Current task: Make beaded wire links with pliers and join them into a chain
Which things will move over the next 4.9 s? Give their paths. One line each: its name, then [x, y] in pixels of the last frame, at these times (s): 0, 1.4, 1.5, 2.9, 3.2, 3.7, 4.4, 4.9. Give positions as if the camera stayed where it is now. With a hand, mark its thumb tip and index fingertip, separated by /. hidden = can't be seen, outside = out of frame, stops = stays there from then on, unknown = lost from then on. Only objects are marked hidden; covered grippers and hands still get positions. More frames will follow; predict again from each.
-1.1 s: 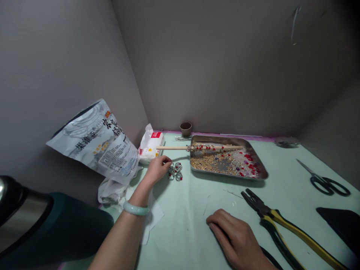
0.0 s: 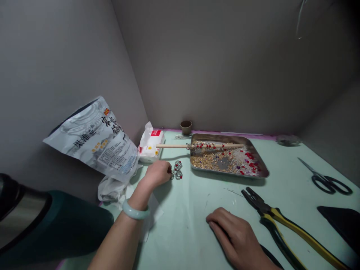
left hand: [169, 175]/[170, 175] [168, 166]/[171, 165] [168, 168]/[171, 165] [173, 165]/[176, 163] [177, 169]/[178, 169] [174, 165]/[174, 167] [171, 165]/[172, 167] [169, 162]/[171, 164]

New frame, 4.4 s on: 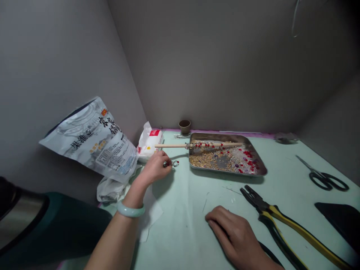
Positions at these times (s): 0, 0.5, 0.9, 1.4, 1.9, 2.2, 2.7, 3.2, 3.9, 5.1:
single beaded wire ring: hidden hidden hidden hidden hidden hidden hidden hidden [187, 144] [165, 145]
left hand: [170, 165]/[171, 167] [167, 162]/[170, 164] [165, 167]/[168, 162] [166, 163]/[170, 160] [166, 162]/[169, 160] [168, 162]/[169, 162] [170, 163]/[170, 164] [179, 155]/[177, 157] [185, 147]/[186, 142] [166, 146]/[168, 142]

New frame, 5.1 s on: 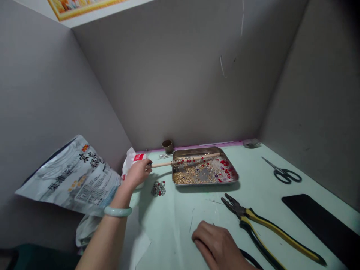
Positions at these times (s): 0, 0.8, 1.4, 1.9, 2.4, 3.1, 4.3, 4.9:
single beaded wire ring: [149, 168] [148, 175] [199, 212] [199, 216] [198, 220] [193, 217] [193, 216] [189, 216]
small black and red needle-nose pliers: [249, 257] [249, 257] [249, 257] [249, 257] [249, 257] [249, 257] [249, 257] [233, 235]
large yellow and black pliers: [246, 216] [246, 216] [246, 216] [246, 216] [246, 216] [245, 214] [256, 221] [256, 221]
left hand: [150, 169]/[152, 165] [151, 176]/[150, 168] [202, 216]/[198, 204] [201, 218]/[199, 219] [196, 219]/[199, 226] [190, 212]/[195, 218] [189, 211]/[196, 220] [187, 210]/[191, 220]
right hand: [200, 240]/[196, 246] [198, 239]/[195, 247] [203, 215]/[202, 214] [204, 219]/[202, 222] [201, 220]/[201, 225] [237, 220]/[239, 211] outside/[241, 245] [241, 245]/[226, 233]

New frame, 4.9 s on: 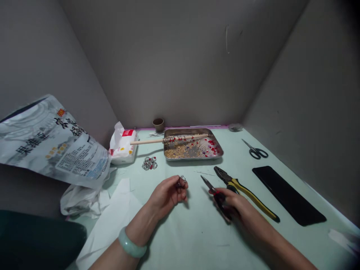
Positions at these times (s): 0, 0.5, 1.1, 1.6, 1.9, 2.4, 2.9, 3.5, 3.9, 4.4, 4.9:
small black and red needle-nose pliers: [215, 194] [194, 183] [195, 184] [195, 187] [195, 185] [195, 185] [195, 183] [195, 186] [193, 187] [194, 184] [193, 187]
right hand: [223, 199]/[211, 193] [203, 184]/[193, 189] [199, 184]/[192, 192] [197, 185]/[187, 191] [199, 184]/[190, 190] [201, 182]/[189, 189] [196, 191]/[190, 186] [196, 195]/[192, 189] [195, 194]/[191, 193] [195, 190]/[190, 189] [198, 189]/[189, 194]

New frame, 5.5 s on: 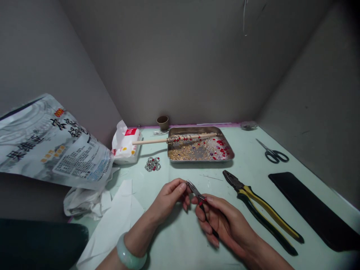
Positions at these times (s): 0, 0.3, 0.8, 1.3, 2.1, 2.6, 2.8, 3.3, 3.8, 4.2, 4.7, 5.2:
right hand: [205, 196]/[195, 201] [209, 196]/[196, 202] [200, 200]/[191, 206] [208, 196]/[197, 201] [200, 200]/[192, 203] [201, 200]/[192, 203] [200, 202]/[192, 202] [203, 199]/[193, 201] [203, 200]/[192, 202] [198, 206]/[192, 210] [204, 196]/[191, 201] [199, 202]/[195, 211]

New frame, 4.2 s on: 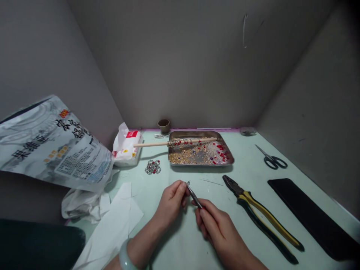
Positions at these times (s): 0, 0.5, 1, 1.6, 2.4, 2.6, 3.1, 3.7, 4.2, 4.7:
left hand: [187, 182]/[188, 196] [186, 182]/[189, 194] [186, 183]/[186, 197] [186, 183]/[184, 197] [184, 182]/[186, 193] [184, 182]/[187, 193] [186, 184]/[188, 196] [189, 187]/[189, 191] [188, 187]/[188, 184] [183, 183]/[191, 193]
right hand: [198, 211]/[193, 215] [204, 200]/[192, 205] [200, 206]/[195, 216] [200, 206]/[191, 209] [204, 203]/[193, 205] [202, 204]/[191, 209] [200, 203]/[191, 209] [204, 201]/[193, 205] stops

